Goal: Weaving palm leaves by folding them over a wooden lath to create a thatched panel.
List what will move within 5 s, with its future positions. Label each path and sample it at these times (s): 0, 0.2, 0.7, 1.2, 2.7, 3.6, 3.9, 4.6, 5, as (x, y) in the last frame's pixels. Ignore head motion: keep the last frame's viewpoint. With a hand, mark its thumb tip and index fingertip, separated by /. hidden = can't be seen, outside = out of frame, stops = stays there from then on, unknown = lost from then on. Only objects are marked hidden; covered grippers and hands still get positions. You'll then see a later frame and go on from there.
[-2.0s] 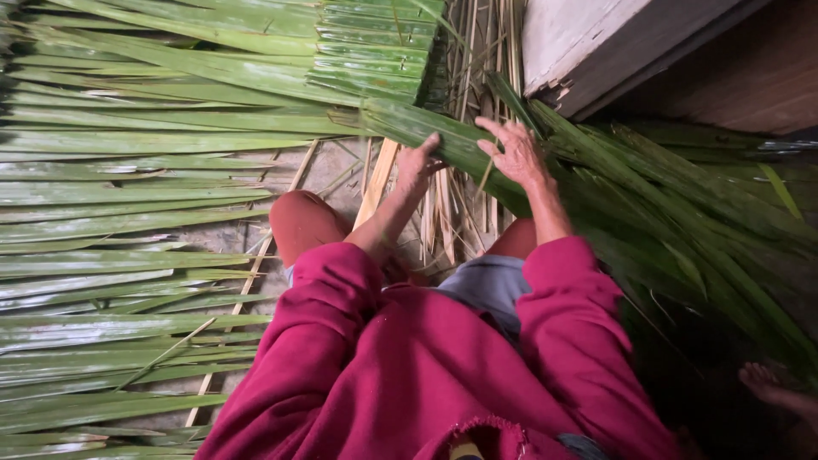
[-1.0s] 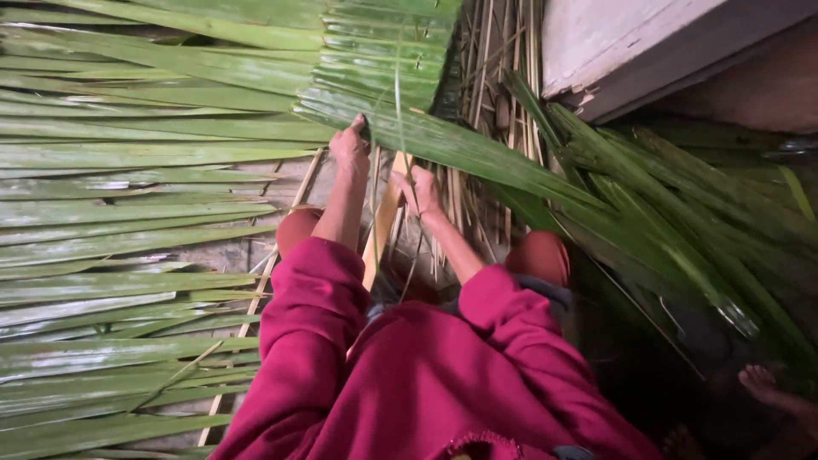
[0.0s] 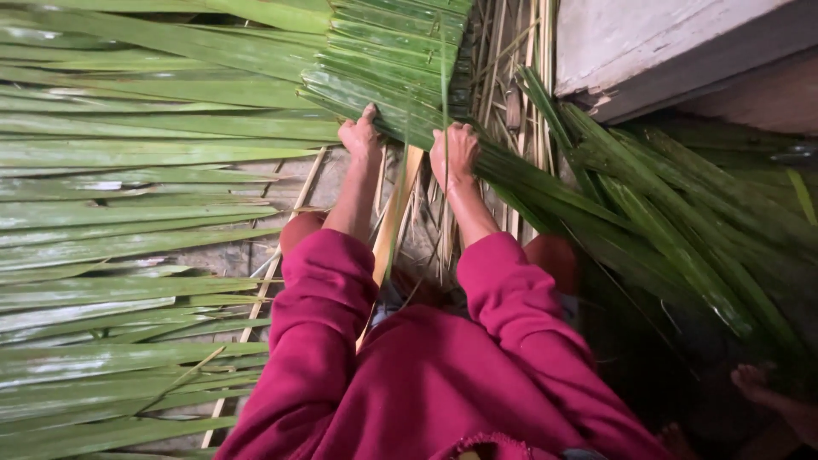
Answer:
long green palm leaf: (492, 162) (488, 163) (487, 163) (487, 164) (490, 159) (487, 159) (488, 162) (482, 149) (482, 161)
left hand: (370, 105)/(365, 117) (379, 106)/(374, 116) (373, 110)/(371, 116) (371, 118)/(371, 125) (401, 121)/(400, 136) (400, 119)/(400, 131) (403, 125)/(400, 132) (409, 117)/(406, 129) (417, 115)/(418, 130)
right hand: (434, 132)/(455, 133) (435, 134)/(450, 141) (425, 125)/(440, 141) (417, 125)/(439, 140) (419, 120)/(443, 129) (421, 122)/(438, 131) (422, 125)/(437, 133) (424, 114)/(432, 121) (430, 117)/(434, 123)

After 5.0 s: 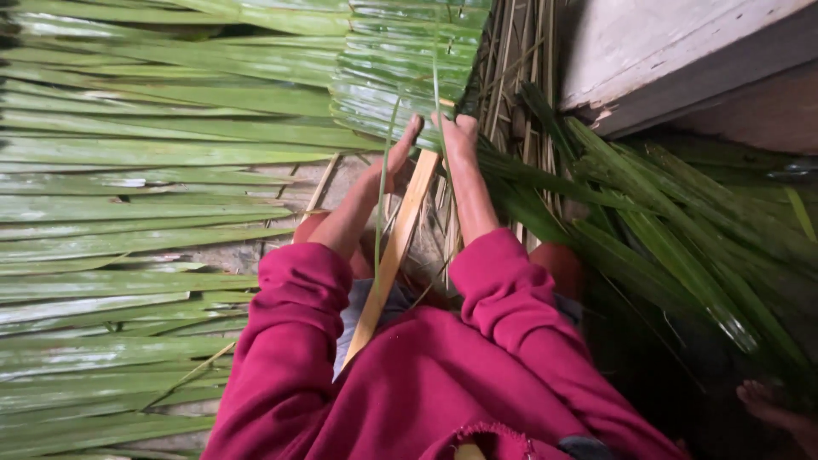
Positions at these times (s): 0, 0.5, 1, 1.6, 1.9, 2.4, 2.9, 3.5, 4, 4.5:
long green palm leaf: (488, 162) (421, 125) (334, 110) (334, 105) (328, 109) (328, 145) (329, 132) (329, 120) (332, 86) (331, 79)
left hand: (426, 113)/(426, 130) (401, 109)/(390, 109) (368, 91)/(369, 117) (371, 87)/(365, 115) (372, 95)/(363, 112) (362, 124)/(368, 139) (362, 118)/(374, 131) (363, 105)/(374, 120) (375, 80)/(369, 106) (372, 82)/(362, 108)
right hand: (438, 119)/(442, 125) (438, 112)/(444, 115) (438, 124)/(442, 124) (435, 125)/(442, 121) (434, 125)/(438, 123) (472, 108)/(468, 110) (461, 99)/(456, 93) (458, 98)/(463, 99) (445, 104)/(472, 100) (432, 100)/(444, 99)

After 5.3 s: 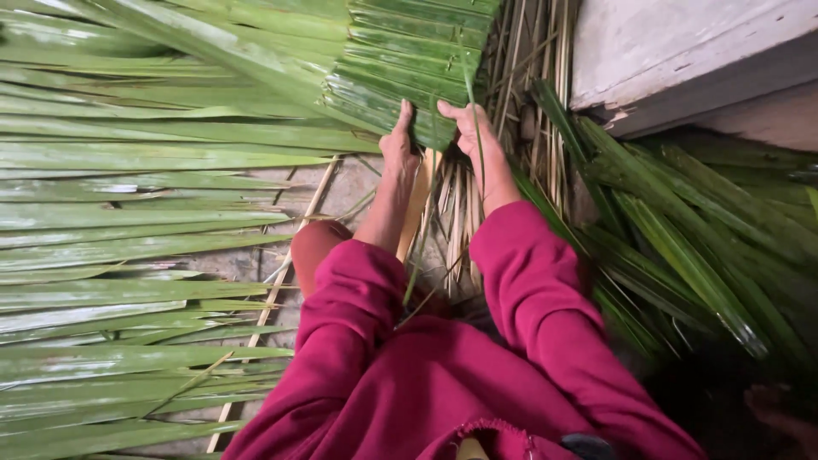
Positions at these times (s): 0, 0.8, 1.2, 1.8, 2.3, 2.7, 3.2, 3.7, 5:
thatched leaf panel on wooden lath: (414, 64) (409, 59) (417, 43) (410, 52) (410, 51) (409, 52) (409, 52) (399, 53) (404, 48)
thin green stitching strip: (476, 121) (476, 121) (499, 78) (523, 59) (478, 115) (462, 115) (447, 136) (441, 162) (456, 154)
right hand: (434, 105)/(445, 101) (425, 106)/(444, 110) (462, 47)/(461, 24) (467, 39)/(462, 43) (441, 94)/(444, 95) (437, 93)/(441, 93) (431, 101)/(434, 102) (444, 120)/(438, 96) (428, 133)/(429, 125)

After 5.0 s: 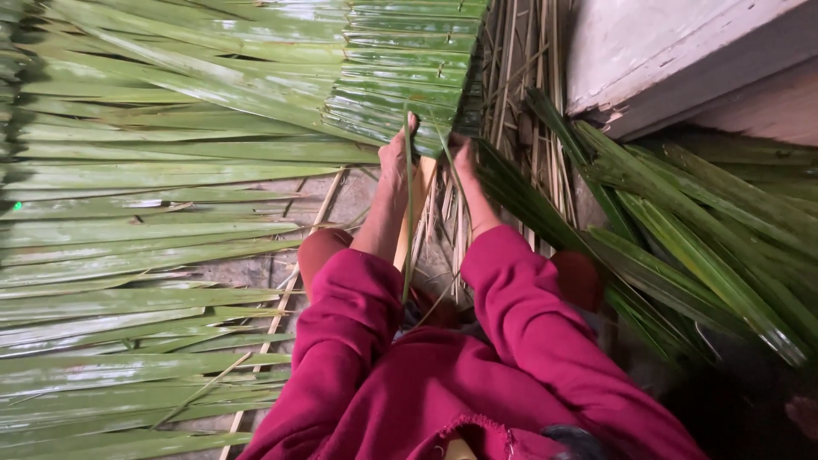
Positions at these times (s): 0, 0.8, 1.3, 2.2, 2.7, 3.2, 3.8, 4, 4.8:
thin green stitching strip: (452, 172) (440, 175) (437, 175) (453, 164) (451, 163) (444, 180) (446, 184) (454, 183) (352, 184)
left hand: (412, 120)/(407, 141) (410, 114)/(408, 135) (410, 111)/(405, 131) (408, 117)/(407, 133) (406, 123)/(404, 138) (401, 136)/(398, 151) (401, 143)/(418, 110) (418, 154)/(418, 110) (412, 147)/(419, 116)
right hand: (435, 149)/(435, 141) (514, 161)/(513, 150) (447, 137)/(448, 124) (416, 140)/(422, 138) (421, 130)/(424, 131) (411, 149)/(413, 142) (413, 154)/(412, 149) (416, 168)/(413, 168) (460, 89)/(451, 80)

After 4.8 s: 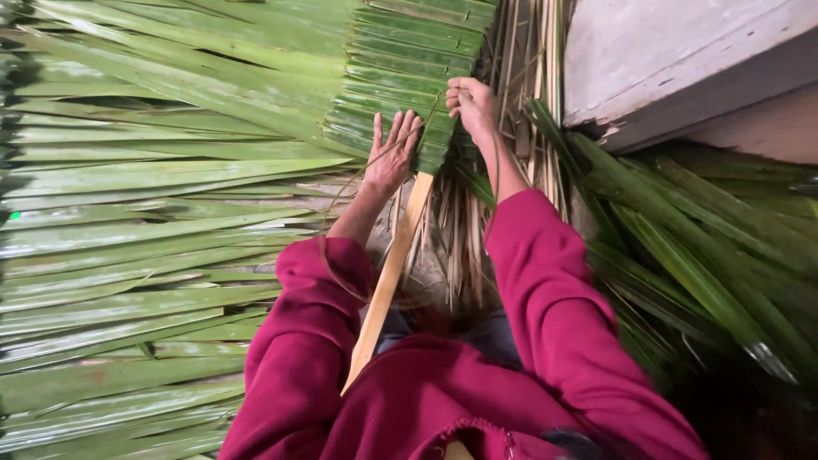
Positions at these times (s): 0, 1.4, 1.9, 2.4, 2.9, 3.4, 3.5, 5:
thin green stitching strip: (351, 185) (267, 55) (343, 26) (391, 48) (341, 79) (418, 75) (416, 73) (412, 46)
right hand: (459, 93)/(451, 84) (415, 152)/(420, 144) (409, 155)/(413, 150) (408, 156)/(414, 154) (406, 155)/(414, 153) (410, 155)/(414, 153) (401, 161)/(410, 164) (407, 156)/(412, 150)

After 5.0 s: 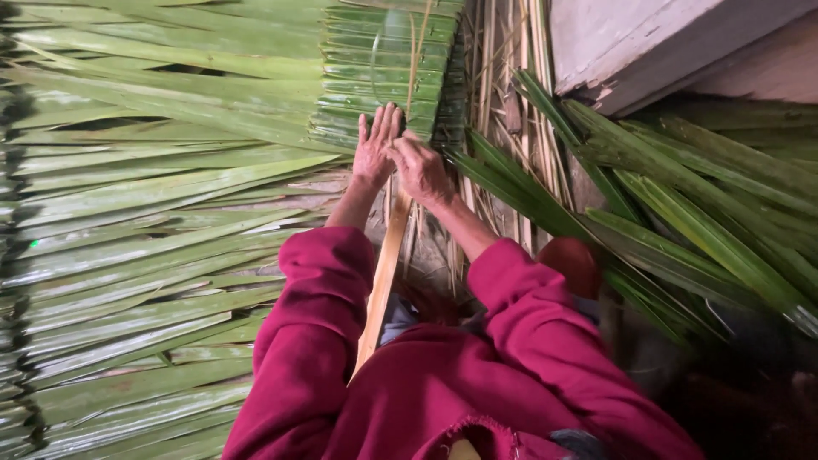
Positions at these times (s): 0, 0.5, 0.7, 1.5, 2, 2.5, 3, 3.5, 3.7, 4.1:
thin green stitching strip: (378, 38) (393, 44) (323, 23) (427, 40) (389, 35) (423, 49) (438, 50) (421, 44) (427, 40) (421, 67)

